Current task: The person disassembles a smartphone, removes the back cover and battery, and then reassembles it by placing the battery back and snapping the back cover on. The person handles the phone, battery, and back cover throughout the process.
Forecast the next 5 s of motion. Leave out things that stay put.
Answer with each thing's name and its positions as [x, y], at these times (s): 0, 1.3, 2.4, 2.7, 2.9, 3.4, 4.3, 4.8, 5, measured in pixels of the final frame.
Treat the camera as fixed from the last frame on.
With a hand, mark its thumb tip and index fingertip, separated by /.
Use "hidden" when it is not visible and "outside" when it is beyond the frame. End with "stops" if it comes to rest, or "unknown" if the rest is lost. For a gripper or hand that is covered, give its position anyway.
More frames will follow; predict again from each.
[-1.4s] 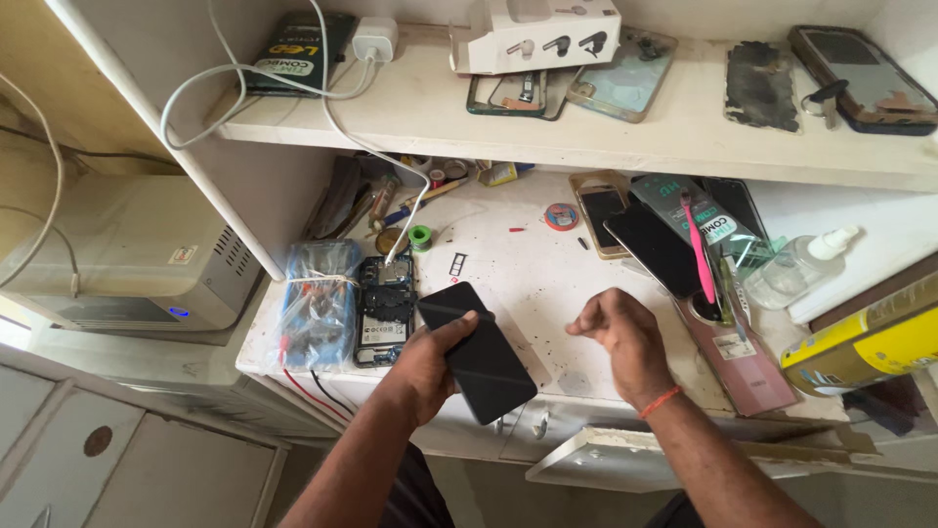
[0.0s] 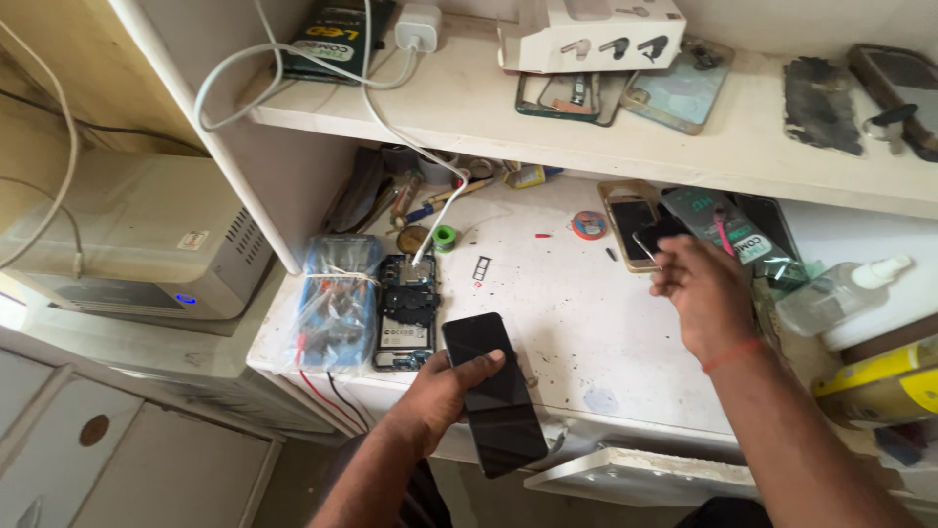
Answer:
left hand: [494, 353]/[486, 361] [495, 360]/[487, 368] [505, 363]/[494, 373] stops
right hand: [683, 244]/[668, 249] [591, 304]/[544, 308] [660, 219]/[604, 242] [634, 239]/[588, 270] [552, 278]/[549, 277] [540, 300]/[541, 301] [575, 220]/[573, 222] [564, 252]/[564, 248] [561, 256]/[559, 255]

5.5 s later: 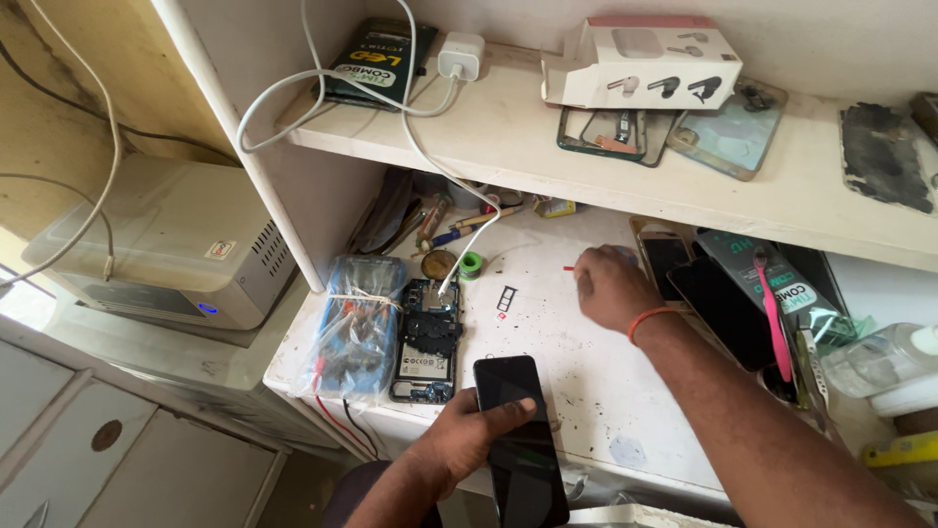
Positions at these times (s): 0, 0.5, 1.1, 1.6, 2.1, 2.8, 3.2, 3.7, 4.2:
black phone screen assembly with copper-lined back: [520, 441] [522, 443] [519, 446] [520, 447] [511, 440] [441, 464] [425, 465] [434, 466] [431, 472]
left hand: [529, 401]/[514, 411] [529, 405]/[515, 411] [526, 409]/[509, 419] [531, 412]/[539, 417] [501, 394]/[507, 391] [428, 418]/[459, 407] [407, 423]/[435, 409] [416, 421]/[446, 406] [413, 427]/[440, 412]
right hand: [586, 276]/[586, 277] [645, 247]/[637, 247] [593, 282]/[589, 310] [566, 288]/[569, 310] [558, 346]/[570, 369] [599, 403]/[600, 428] [650, 375]/[616, 355] [604, 436]/[558, 376] [593, 372]/[561, 318]

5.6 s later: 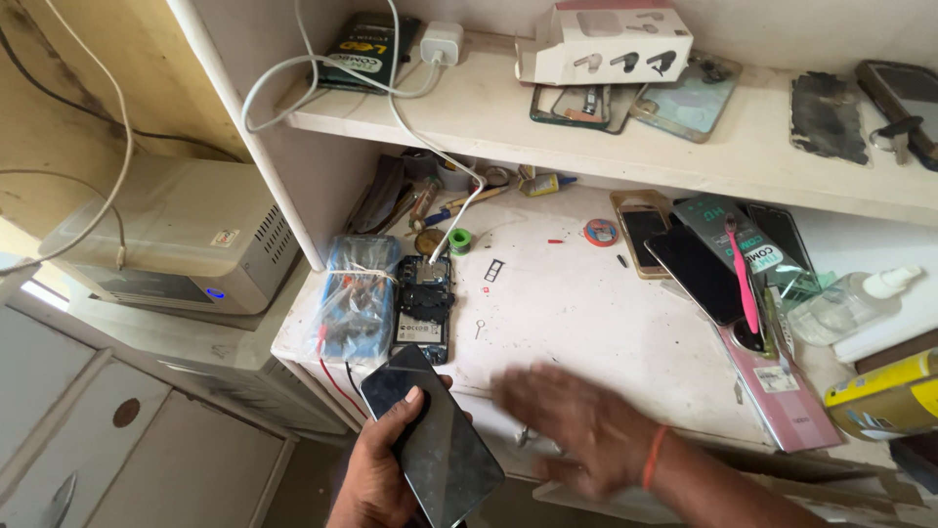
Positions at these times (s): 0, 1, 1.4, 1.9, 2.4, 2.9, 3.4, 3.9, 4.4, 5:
black phone screen assembly with copper-lined back: [431, 436] [466, 432] [465, 421] [468, 413] [459, 414] [531, 444] [677, 330] [662, 343] [670, 349] [670, 349]
left hand: [415, 395]/[443, 385] [448, 386]/[463, 384] [447, 378]/[465, 374] [448, 376]/[463, 371] [439, 378]/[452, 374] [519, 398]/[534, 402] [501, 393]/[530, 400] [518, 424]/[542, 433] [508, 448]/[554, 451] [507, 456]/[547, 440]
right hand: [528, 471]/[500, 393] [567, 322]/[576, 281] [558, 501]/[538, 457] [550, 337]/[552, 291] [564, 461]/[599, 499] [579, 443]/[555, 436] [682, 352]/[696, 345] [650, 373]/[673, 350] [538, 517]/[519, 469] [534, 452]/[527, 418]

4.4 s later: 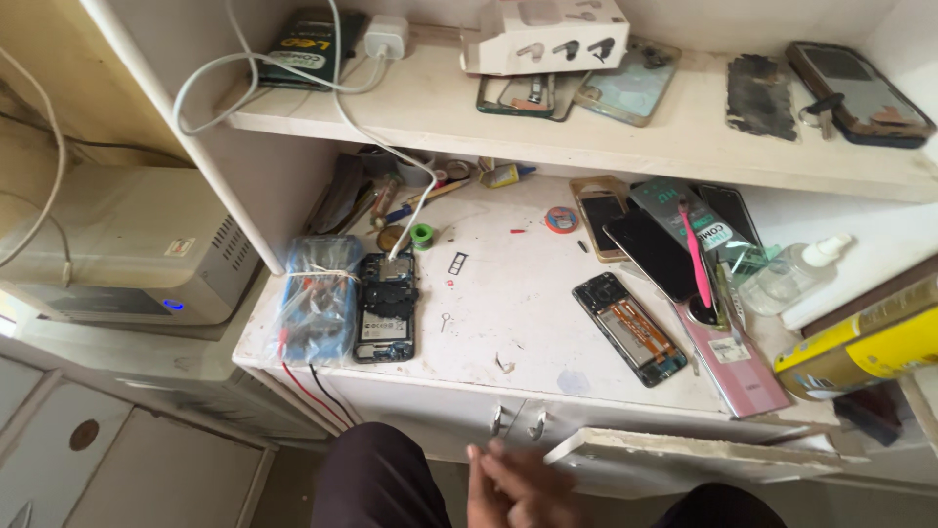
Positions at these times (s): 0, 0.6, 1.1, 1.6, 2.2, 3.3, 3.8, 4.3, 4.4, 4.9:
opened phone chassis with battery: [385, 307] [385, 307] [385, 307] [385, 307] [385, 307] [394, 309] [396, 312] [413, 308] [439, 311] [559, 325]
small black motherboard cover: [388, 298] [388, 298] [388, 298] [388, 298] [388, 298] [397, 298] [398, 302] [416, 297] [442, 301] [559, 313]
left hand: [488, 438]/[533, 437] [486, 446]/[525, 427] [533, 490]/[524, 419] [496, 432]/[540, 442] [431, 369]/[349, 353] [381, 361]/[384, 358] [383, 358]/[383, 360] [410, 361]/[403, 352] [435, 367]/[428, 354] [513, 393]/[500, 376]
right hand: [516, 502]/[496, 457] [511, 440]/[504, 407] [500, 440]/[487, 416] [521, 487]/[542, 428] [534, 460]/[532, 435] [426, 339]/[427, 346] [431, 348]/[430, 343] [455, 348]/[450, 340] [482, 355]/[477, 344] [599, 364]/[595, 356]

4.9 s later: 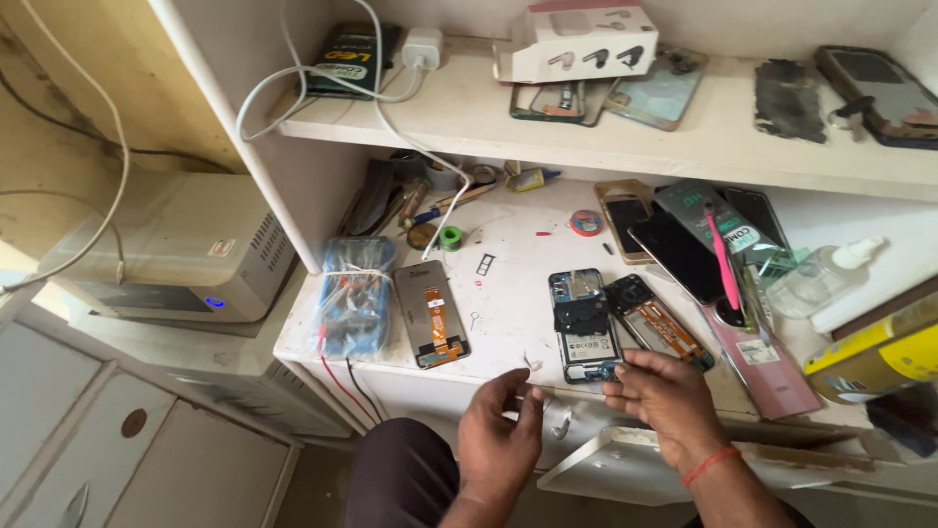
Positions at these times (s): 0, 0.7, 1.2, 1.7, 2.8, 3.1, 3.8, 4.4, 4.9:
opened phone chassis with battery: [583, 326] [575, 318] [577, 321] [577, 321] [577, 321] [577, 321] [577, 321] [570, 319] [613, 310]
small black motherboard cover: [582, 315] [572, 311] [575, 316] [577, 312] [502, 301] stops
left hand: [537, 393]/[524, 376] [513, 367]/[501, 330] [514, 370]/[502, 334] [521, 370]/[506, 335] [530, 374]/[516, 339] [526, 372]/[510, 341] stops
right hand: [622, 366]/[618, 359] [588, 358]/[607, 366] [599, 341]/[615, 340] [578, 343]/[568, 296] [511, 314]/[511, 275] [637, 355]/[638, 340] [589, 381]/[607, 351] [558, 355]/[603, 334] [646, 332]/[632, 339]

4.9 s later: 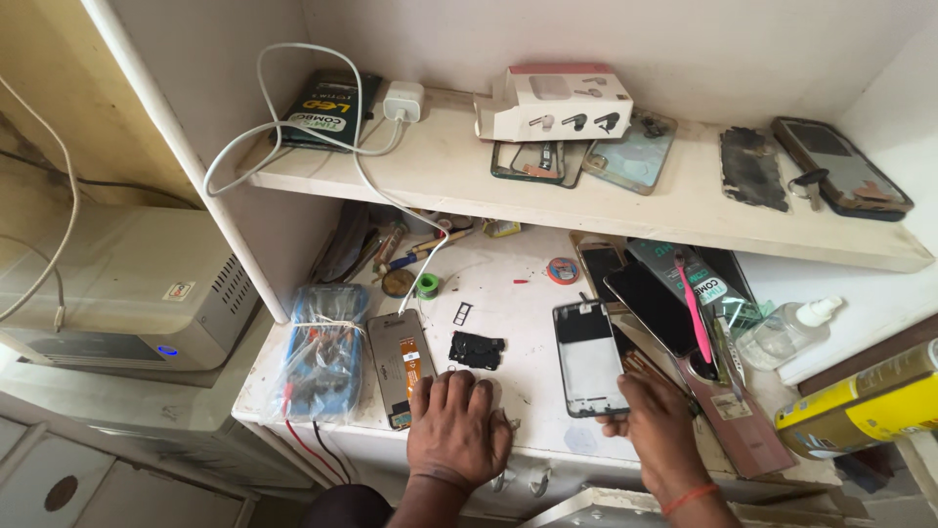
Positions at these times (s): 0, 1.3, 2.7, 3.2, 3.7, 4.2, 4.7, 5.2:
opened phone chassis with battery: [589, 358] [553, 365] [554, 364] [529, 353] [543, 365] [548, 362] stops
display panel with orange flex cable: [402, 368] [402, 368] [399, 354] [562, 338] [609, 392] [617, 448] [605, 435] [606, 424]
left hand: [499, 418]/[486, 387] [544, 375]/[541, 360] [543, 365]/[545, 364] [538, 370]/[539, 359] [546, 382]/[536, 348] [544, 375]/[544, 346] [547, 380]/[549, 344] [554, 386]/[553, 345]
right hand: [621, 378]/[607, 385] [584, 399]/[585, 381] [388, 399]/[392, 392] [599, 393]/[587, 368] [612, 446]/[601, 394] [644, 465]/[606, 429] [631, 430]/[621, 429] [594, 429]/[612, 398]

